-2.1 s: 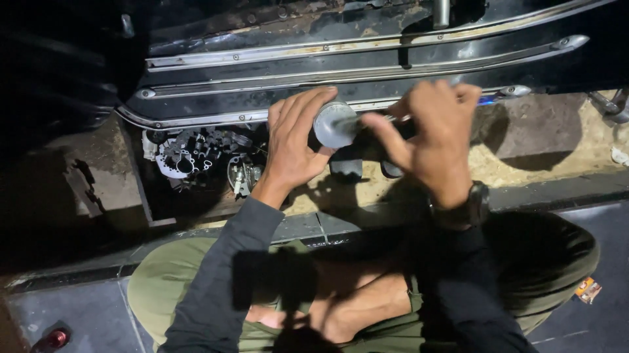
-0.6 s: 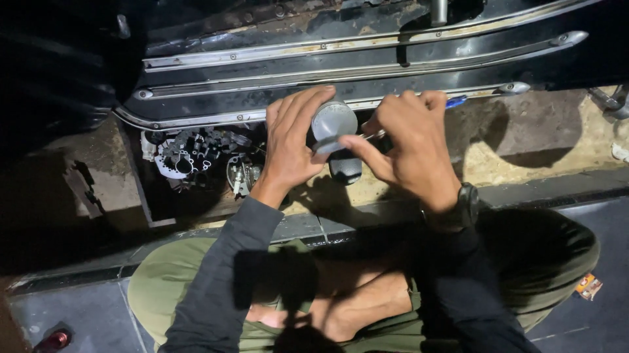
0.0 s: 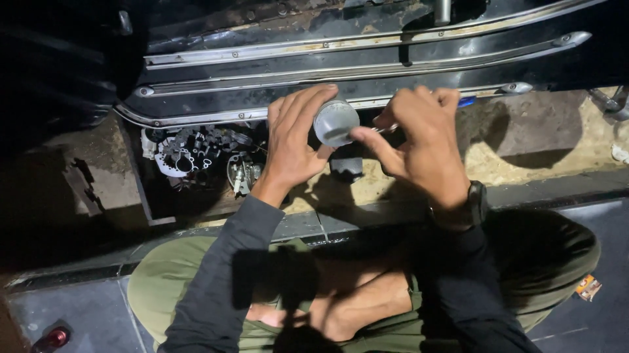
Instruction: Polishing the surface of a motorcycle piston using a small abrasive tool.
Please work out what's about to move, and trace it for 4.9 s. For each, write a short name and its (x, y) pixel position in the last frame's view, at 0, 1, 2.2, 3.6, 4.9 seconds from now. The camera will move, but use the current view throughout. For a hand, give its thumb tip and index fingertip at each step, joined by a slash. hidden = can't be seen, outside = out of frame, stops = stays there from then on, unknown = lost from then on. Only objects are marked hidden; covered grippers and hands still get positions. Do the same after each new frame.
small blue-handled wire brush: (399, 121) (396, 127) (393, 125) (416, 112) (410, 127)
left hand: (354, 140)/(335, 90) (357, 143)/(337, 91) (358, 143)/(336, 88) (345, 143)/(338, 88) (336, 144)/(341, 89)
right hand: (349, 131)/(382, 131) (345, 142)/(379, 138) (344, 140)/(380, 135) (367, 127)/(398, 124) (359, 146)/(395, 140)

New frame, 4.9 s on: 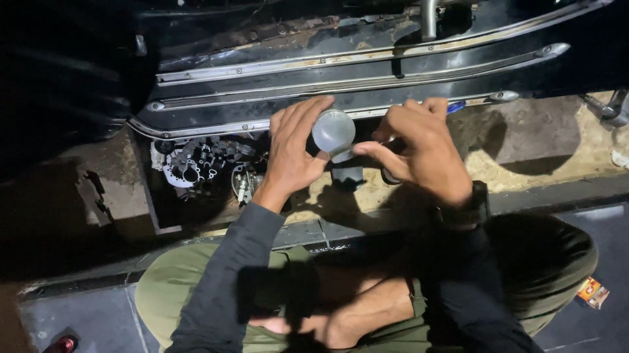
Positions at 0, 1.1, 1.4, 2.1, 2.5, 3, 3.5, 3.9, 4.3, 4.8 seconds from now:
small blue-handled wire brush: (398, 133) (408, 113) (387, 129) (395, 124) (388, 133) (396, 128) (406, 123) (417, 116) (410, 120) (405, 124)
left hand: (331, 152)/(332, 100) (346, 144)/(331, 98) (343, 143)/(333, 96) (339, 142)/(332, 98) (331, 153)/(332, 101) stops
right hand: (351, 153)/(384, 145) (362, 113)/(391, 108) (341, 143)/(370, 131) (342, 134)/(373, 126) (336, 137)/(366, 139) (341, 130)/(370, 131) (348, 117)/(379, 125) (363, 103)/(393, 118) (357, 104)/(387, 120) (348, 109)/(383, 129)

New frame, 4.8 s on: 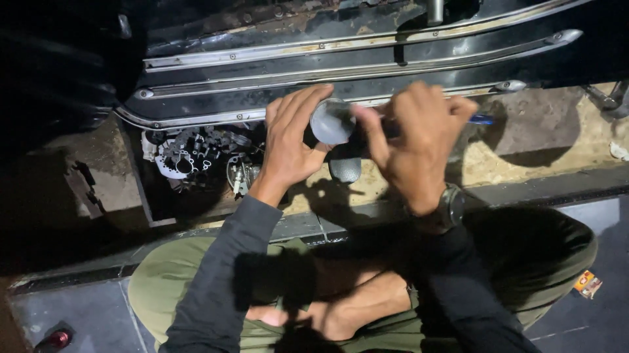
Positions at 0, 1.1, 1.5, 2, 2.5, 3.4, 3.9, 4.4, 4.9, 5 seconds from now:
small blue-handled wire brush: (412, 116) (413, 114) (388, 125) (388, 125) (385, 121) (388, 121) (380, 124) (379, 124) (378, 124) (404, 114)
left hand: (335, 143)/(331, 88) (329, 139)/(334, 90) (334, 136)/(333, 92) (329, 139)/(331, 92) (322, 142)/(332, 91) (320, 142)/(329, 90) (339, 135)/(328, 90) (328, 141)/(328, 91) (325, 140)/(328, 92) (324, 145)/(329, 91)
right hand: (352, 100)/(388, 121) (358, 95)/(392, 118) (327, 118)/(362, 129) (331, 115)/(367, 130) (330, 115)/(364, 122) (332, 118)/(368, 128) (323, 123)/(355, 133) (326, 125)/(361, 134) (326, 124)/(365, 136) (355, 106)/(389, 122)

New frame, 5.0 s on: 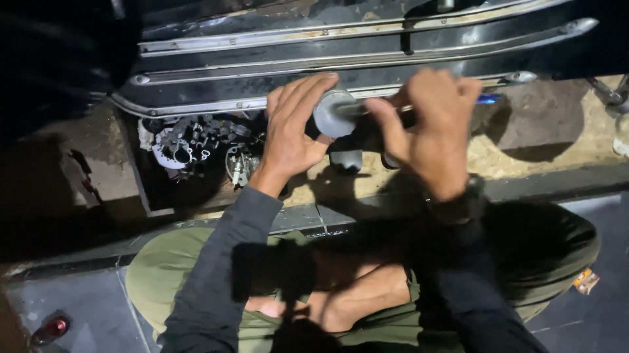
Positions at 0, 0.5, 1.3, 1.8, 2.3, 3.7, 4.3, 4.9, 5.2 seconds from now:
small blue-handled wire brush: (415, 105) (419, 104) (399, 119) (400, 121) (403, 119) (451, 98) (434, 105) (397, 118) (441, 99)
left hand: (329, 136)/(335, 79) (346, 131)/(334, 78) (358, 135)/(337, 80) (333, 138)/(336, 81) (352, 141)/(335, 80) (342, 133)/(336, 80) (334, 135)/(337, 83) (337, 136)/(342, 85) (347, 132)/(337, 86)
right hand: (364, 95)/(399, 113) (364, 100)/(402, 118) (344, 126)/(377, 130) (346, 131)/(380, 132) (349, 124)/(383, 128) (401, 89)/(429, 103) (384, 103)/(411, 113) (337, 122)/(369, 123) (399, 89)/(426, 98)

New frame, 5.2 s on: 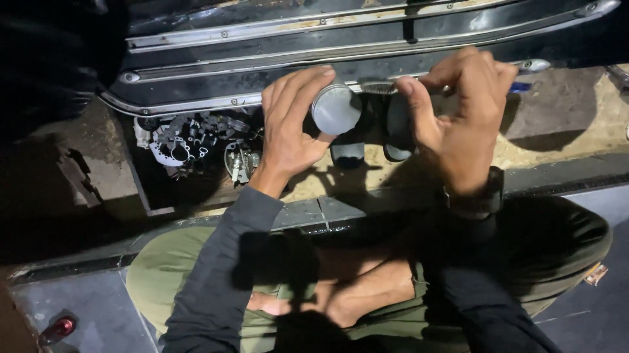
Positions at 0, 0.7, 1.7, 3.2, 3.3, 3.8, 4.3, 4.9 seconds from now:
small blue-handled wire brush: (444, 88) (399, 107) (392, 109) (384, 111) (376, 121) (411, 97) stops
right hand: (399, 78)/(427, 87) (345, 112)/(375, 114) (340, 108)/(368, 110) (368, 107)/(369, 99) (356, 119)/(359, 111) (394, 87)/(407, 91) (384, 81)/(400, 87) (383, 87)/(399, 89)

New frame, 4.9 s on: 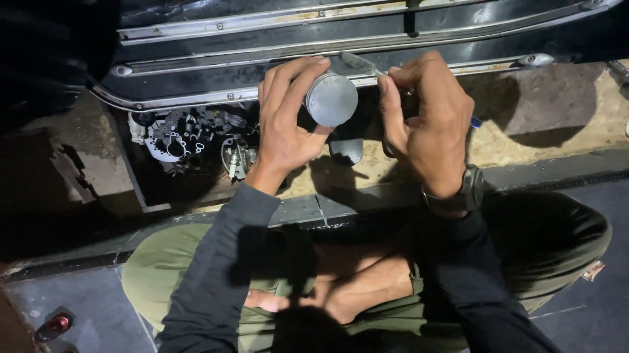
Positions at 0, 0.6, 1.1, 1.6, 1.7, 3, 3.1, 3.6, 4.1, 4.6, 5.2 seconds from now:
small blue-handled wire brush: (411, 89) (409, 88) (398, 98) (394, 106) (383, 114) (393, 112) (390, 112) (398, 124) (391, 108) (407, 97) (399, 124)
left hand: (339, 115)/(327, 64) (338, 115)/(328, 62) (339, 116)/(328, 64) (345, 116)/(329, 66) (341, 116)/(330, 67) (342, 113)/(330, 67) (340, 113)/(329, 66) (334, 115)/(330, 67) (330, 115)/(332, 69) (319, 117)/(329, 67) (317, 115)/(324, 65)
right hand: (383, 78)/(399, 80) (385, 78)/(397, 78) (361, 90)/(392, 96) (343, 103)/(384, 111) (331, 115)/(373, 117) (336, 110)/(382, 116) (331, 115)/(380, 121) (341, 142)/(386, 135) (345, 112)/(385, 117) (366, 104)/(397, 110) (337, 143)/(384, 134)

